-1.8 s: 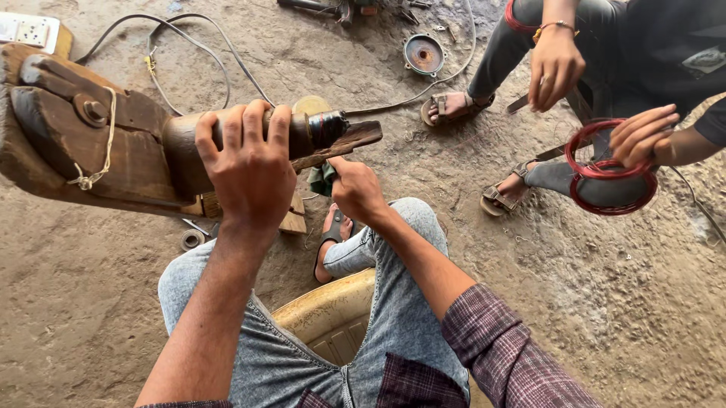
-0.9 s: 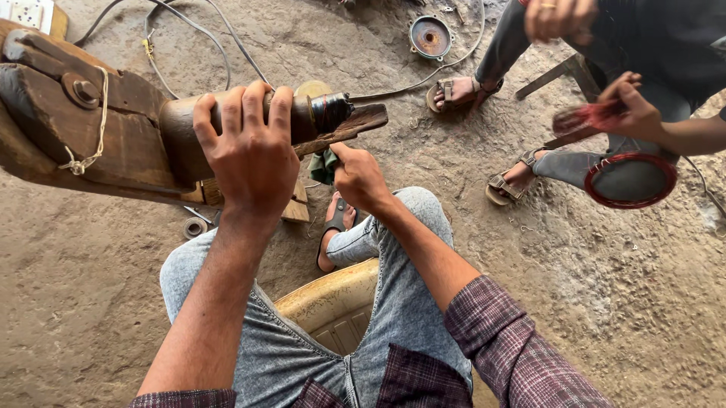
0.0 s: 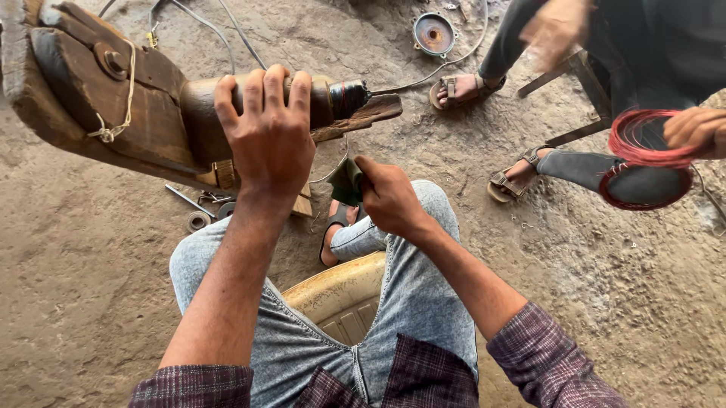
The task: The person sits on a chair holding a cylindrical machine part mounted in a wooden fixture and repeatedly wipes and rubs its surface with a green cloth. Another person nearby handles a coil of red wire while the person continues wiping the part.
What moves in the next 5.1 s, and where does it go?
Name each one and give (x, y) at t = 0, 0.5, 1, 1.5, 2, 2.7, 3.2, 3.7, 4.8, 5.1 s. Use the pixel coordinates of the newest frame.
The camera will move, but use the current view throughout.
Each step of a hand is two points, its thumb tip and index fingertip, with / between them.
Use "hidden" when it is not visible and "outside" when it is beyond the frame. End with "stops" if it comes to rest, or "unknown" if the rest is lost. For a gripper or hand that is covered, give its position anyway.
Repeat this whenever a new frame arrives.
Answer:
green cloth: (346, 181) (340, 179) (334, 180) (328, 177) (329, 175) (338, 178) (372, 192) (330, 90) (352, 97) (386, 142)
wooden fixture with cylindrical part: (187, 118) (185, 115) (182, 113) (177, 110) (176, 109) (197, 121) (207, 115) (187, 122) (206, 135) (209, 113)
left hand: (289, 96)/(297, 75) (283, 89)/(293, 72) (281, 94)/(291, 73) (278, 91)/(289, 73) (279, 92)/(288, 72) (286, 96)/(287, 71) (304, 107)/(304, 76) (291, 119)/(292, 86) (306, 129)/(302, 104) (306, 110)/(304, 83)
right hand: (361, 176)/(352, 168) (351, 174)/(344, 173) (347, 175)/(344, 173) (342, 173)/(336, 173) (343, 173)/(338, 171) (341, 179)/(333, 171) (393, 196)/(370, 202) (327, 112)/(324, 101) (345, 96)/(340, 96) (407, 137)/(392, 145)

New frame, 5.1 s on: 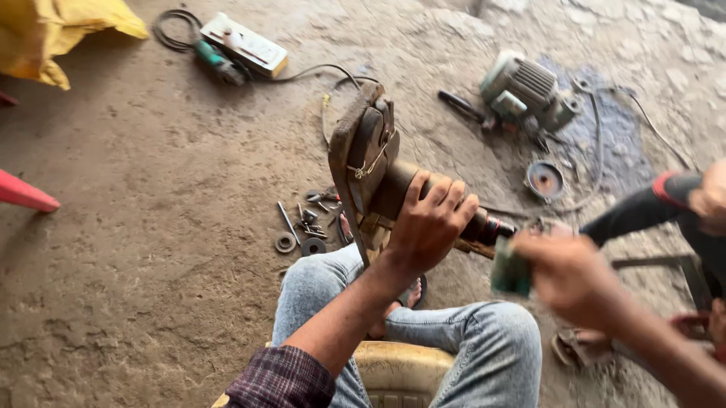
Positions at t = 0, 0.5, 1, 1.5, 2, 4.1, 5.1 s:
green cloth: (512, 267) (482, 303) (489, 303) (500, 309) (476, 297) (454, 313) (470, 277)
wooden fixture with cylindrical part: (388, 187) (381, 191) (376, 196) (407, 198) (397, 202) (380, 202) (385, 204)
left hand: (461, 216)/(469, 198) (458, 211)/(463, 194) (450, 220)/(458, 202) (479, 223)/(482, 209) (475, 226)/(477, 211) (457, 221)/(460, 209) (463, 224)/(465, 211)
right hand: (533, 272)/(517, 272) (506, 303)/(484, 300) (512, 305)/(494, 301) (516, 303)/(507, 293) (485, 293)/(468, 293) (470, 285)/(460, 286) (485, 262)/(475, 254)

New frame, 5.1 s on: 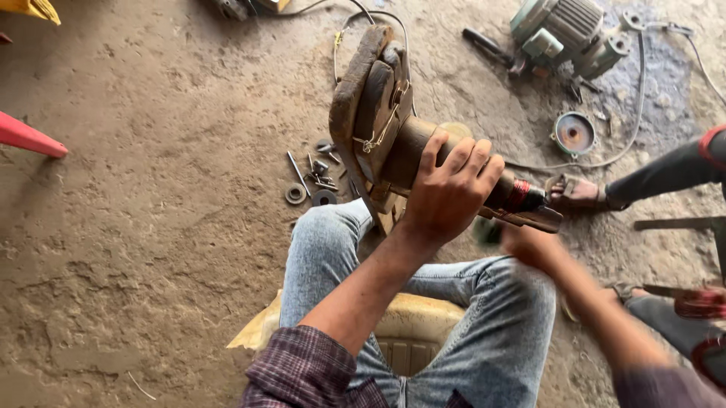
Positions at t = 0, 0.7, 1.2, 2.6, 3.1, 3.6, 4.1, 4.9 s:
green cloth: (488, 231) (534, 244) (517, 267) (581, 148) (581, 206) (520, 275) (486, 236) (483, 283)
wooden fixture with cylindrical part: (402, 150) (414, 145) (400, 148) (415, 155) (416, 151) (421, 151) (399, 154) (413, 152)
left hand: (487, 173)/(491, 159) (496, 167)/(498, 152) (484, 168)/(487, 156) (497, 180)/(500, 167) (498, 178)/(502, 164) (503, 178)/(505, 165) (485, 179)/(488, 164) (497, 176)/(497, 164)
right hand: (505, 217)/(494, 208) (567, 240)/(545, 236) (551, 260)/(530, 257) (600, 145)/(583, 144) (626, 200)/(599, 193) (545, 261)/(533, 260) (489, 218)/(489, 222) (505, 278)/(498, 271)

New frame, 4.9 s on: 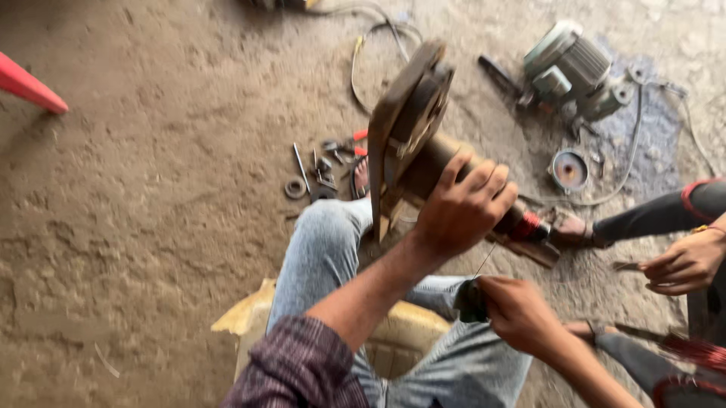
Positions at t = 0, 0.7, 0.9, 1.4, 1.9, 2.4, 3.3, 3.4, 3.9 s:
green cloth: (471, 300) (530, 275) (532, 211) (547, 269) (483, 290) (547, 244) (552, 216) (547, 213) (492, 275)
wooden fixture with cylindrical part: (424, 163) (418, 169) (418, 175) (415, 171) (424, 168) (424, 173) (437, 179) (425, 175) (427, 167)
left hand: (501, 197)/(503, 187) (498, 204)/(501, 192) (497, 213)/(500, 200) (493, 206)/(501, 192) (501, 203)/(506, 190) (501, 211)/(507, 196) (513, 220)/(517, 206) (503, 212)/(511, 199) (504, 201)/(507, 188)
right hand: (492, 298)/(487, 290) (558, 272)/(538, 265) (541, 204)/(527, 200) (573, 266)/(549, 252) (502, 288)/(498, 279) (568, 236)/(555, 226) (574, 211)/(557, 199) (565, 208)/(550, 198) (509, 275)/(503, 264)

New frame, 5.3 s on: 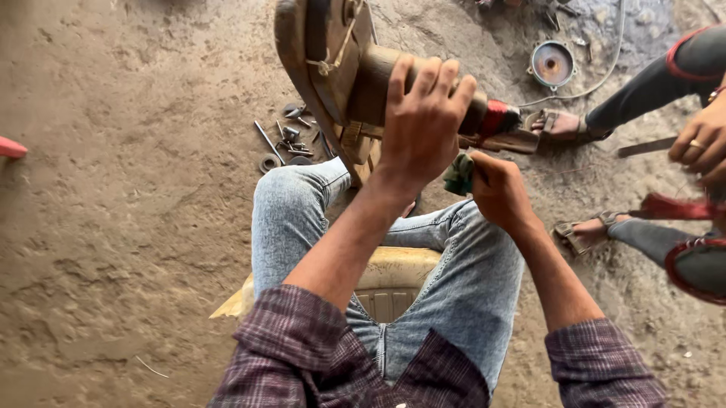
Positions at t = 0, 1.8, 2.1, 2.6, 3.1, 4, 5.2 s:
green cloth: (458, 175) (450, 146) (441, 144) (434, 148) (440, 155) stops
wooden fixture with cylindrical part: (365, 84) (362, 63) (358, 49) (345, 52) (347, 57) (357, 60) (366, 60)
left hand: (451, 108)/(466, 75) (453, 75)/(457, 66) (444, 69)/(451, 41) (432, 75)/(435, 53) (439, 76)/(451, 54) (441, 79)/(456, 64) (451, 80)/(466, 63)
right hand: (471, 166)/(463, 166) (463, 141)/(465, 137) (453, 140)/(453, 122) (443, 147)/(447, 127) (454, 152)/(449, 143) (455, 155)/(446, 147) (454, 155)/(444, 149)

